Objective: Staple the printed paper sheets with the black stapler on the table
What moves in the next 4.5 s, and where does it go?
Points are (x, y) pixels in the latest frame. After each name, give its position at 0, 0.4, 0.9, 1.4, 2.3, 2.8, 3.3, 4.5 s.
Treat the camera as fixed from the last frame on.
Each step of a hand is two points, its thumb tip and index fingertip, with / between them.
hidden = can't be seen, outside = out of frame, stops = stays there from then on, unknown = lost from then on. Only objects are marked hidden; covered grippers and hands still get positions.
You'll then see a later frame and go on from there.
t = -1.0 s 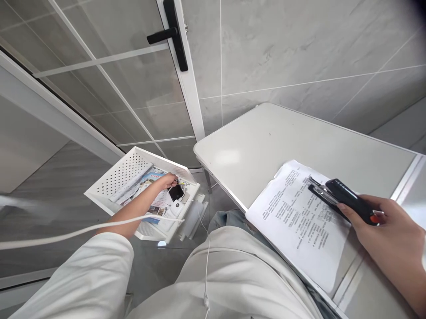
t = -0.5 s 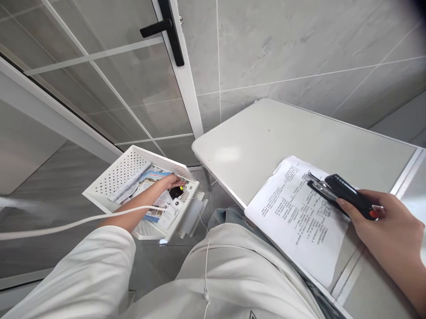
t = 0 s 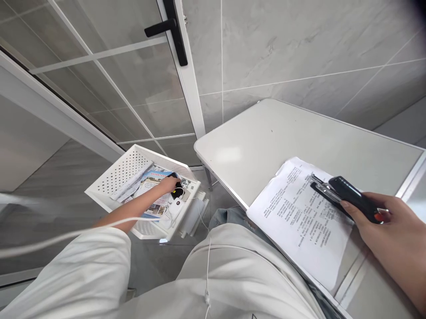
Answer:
black stapler: (346, 199) (346, 198) (347, 199) (347, 198) (347, 197) (346, 197) (346, 196) (357, 192)
black phone: (176, 189) (173, 192) (165, 200) (172, 201) (172, 201) (172, 201) (172, 201) hidden
left hand: (176, 187)/(180, 183) (176, 189)/(179, 188) (179, 190)/(175, 190) (180, 189)/(180, 186) (183, 185)/(184, 184) (187, 179)/(182, 180) (189, 189)/(193, 187) (228, 198)/(234, 200)
right hand: (344, 203)/(358, 197) (344, 202)/(357, 197) (344, 202)/(358, 197) (344, 202)/(358, 196) (347, 201)/(358, 195) (346, 201)/(358, 196) (347, 201)/(359, 196) (364, 202)/(364, 192)

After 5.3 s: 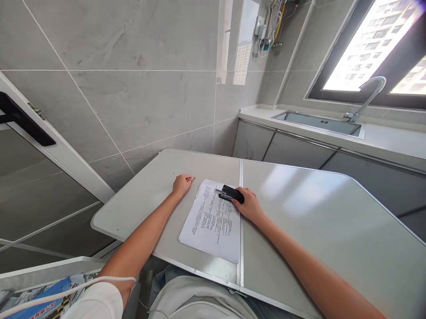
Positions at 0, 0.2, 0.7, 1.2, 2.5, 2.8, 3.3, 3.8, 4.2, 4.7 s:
black stapler: (231, 194) (232, 194) (231, 197) (248, 198) (251, 202) (250, 199) (253, 199) (241, 206) stops
left hand: (193, 178)/(194, 180) (193, 177)/(192, 177) (199, 182)/(201, 179) (210, 192)/(213, 192) (198, 179)/(201, 181) (200, 179)/(202, 179) (209, 175)/(209, 177) (224, 194)/(225, 193) (226, 201)/(228, 200) (226, 201)/(227, 201)
right hand: (234, 199)/(234, 194) (233, 198)/(234, 194) (233, 202)/(233, 199) (250, 202)/(249, 198) (251, 204)/(251, 201) (251, 202)/(251, 198) (255, 203)/(255, 198) (242, 210)/(242, 207) stops

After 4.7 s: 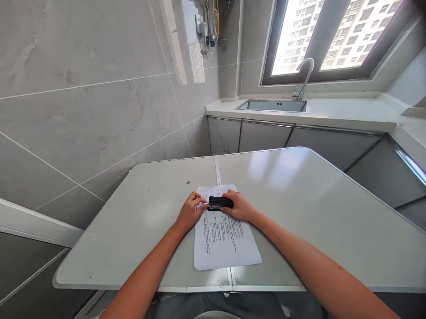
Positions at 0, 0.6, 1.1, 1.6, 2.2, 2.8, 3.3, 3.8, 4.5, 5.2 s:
black stapler: (220, 203) (220, 203) (215, 211) (218, 204) (221, 203) (221, 204) (221, 203) (219, 202) (215, 198) (222, 196)
left hand: (206, 204)/(207, 204) (200, 208)/(207, 208) (204, 210)/(200, 210) (198, 204)/(203, 203) (207, 214)/(208, 204) (206, 214)/(205, 199) (206, 213)/(205, 200) (203, 206)/(201, 192) (195, 197)/(202, 198) (190, 191)/(194, 192)
right hand: (222, 208)/(224, 205) (222, 208)/(223, 205) (216, 218)/(216, 211) (218, 209)/(219, 203) (234, 202)/(229, 199) (237, 204)/(231, 200) (234, 203)/(233, 201) (220, 207)/(216, 199) (220, 204)/(211, 205) (223, 201)/(220, 194)

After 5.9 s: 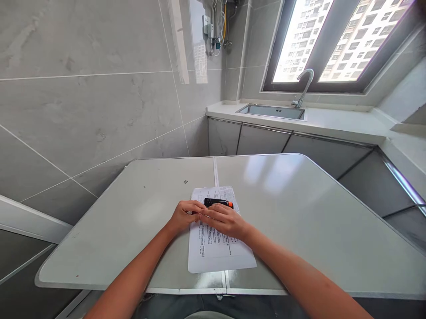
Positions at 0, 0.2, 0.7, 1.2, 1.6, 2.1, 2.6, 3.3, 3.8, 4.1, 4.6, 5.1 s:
small strip of staples: (185, 182) (185, 182) (185, 182) hidden hidden hidden hidden hidden (196, 197) (198, 198) stops
left hand: (205, 215)/(205, 217) (205, 218)/(205, 217) (191, 187)/(190, 180) (188, 192)/(192, 192) (198, 198)/(200, 196) (123, 195)/(127, 193) (186, 260)/(199, 268) (192, 192)/(197, 196) (196, 193)/(197, 191) (199, 196)/(201, 192) (205, 202)/(206, 201) (203, 199)/(205, 199)
right hand: (208, 220)/(199, 220) (207, 222)/(199, 224) (245, 186)/(244, 188) (242, 186)/(239, 178) (227, 193)/(223, 192) (226, 195)/(222, 196) (226, 195)/(221, 196) (216, 211)/(211, 198) (220, 202)/(216, 194) stops

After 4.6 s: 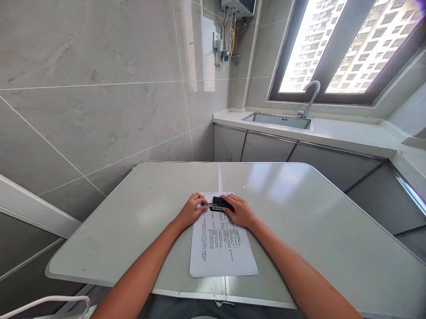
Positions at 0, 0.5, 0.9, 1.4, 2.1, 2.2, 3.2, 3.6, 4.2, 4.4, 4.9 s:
black stapler: (221, 204) (221, 204) (221, 205) (222, 207) (233, 202) (249, 194) (242, 211) (242, 210) (240, 211) (239, 211) (237, 214)
left hand: (208, 207)/(209, 206) (206, 204)/(208, 204) (207, 206)/(207, 203) (201, 207)/(205, 208) (210, 205)/(210, 204) (215, 214)/(217, 206) (223, 235)/(233, 221) stops
right hand: (223, 207)/(219, 199) (223, 207)/(219, 199) (223, 207)/(219, 200) (225, 209)/(220, 201) (235, 202)/(231, 194) (249, 194)/(247, 187) (239, 213)/(230, 204) (239, 212)/(230, 204) (238, 212)/(228, 205) (237, 213)/(226, 206) (238, 214)/(224, 210)

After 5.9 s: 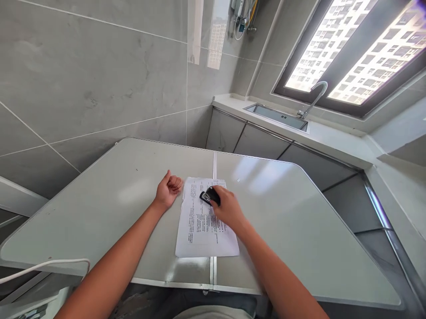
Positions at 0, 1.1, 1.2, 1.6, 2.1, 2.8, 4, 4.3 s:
black stapler: (210, 197) (243, 216) (243, 216) (243, 216) (235, 224) (204, 224) (186, 215) (186, 215)
printed paper sheets: (206, 218) (206, 218) (206, 218) (206, 218) (231, 235) (201, 235) (184, 223) (184, 223)
left hand: (171, 170)/(168, 187) (160, 167)/(163, 177) (159, 167)/(162, 177) (161, 168)/(163, 176) (162, 168)/(162, 176) (163, 169)/(163, 176) (156, 167)/(152, 179) (157, 167)/(152, 179)
right hand: (214, 200)/(212, 195) (256, 187)/(258, 193) (259, 184)/(261, 190) (245, 189)/(241, 188) (215, 206)/(205, 197) (186, 206)/(178, 197) (241, 183)/(237, 184) (203, 175)/(203, 175)

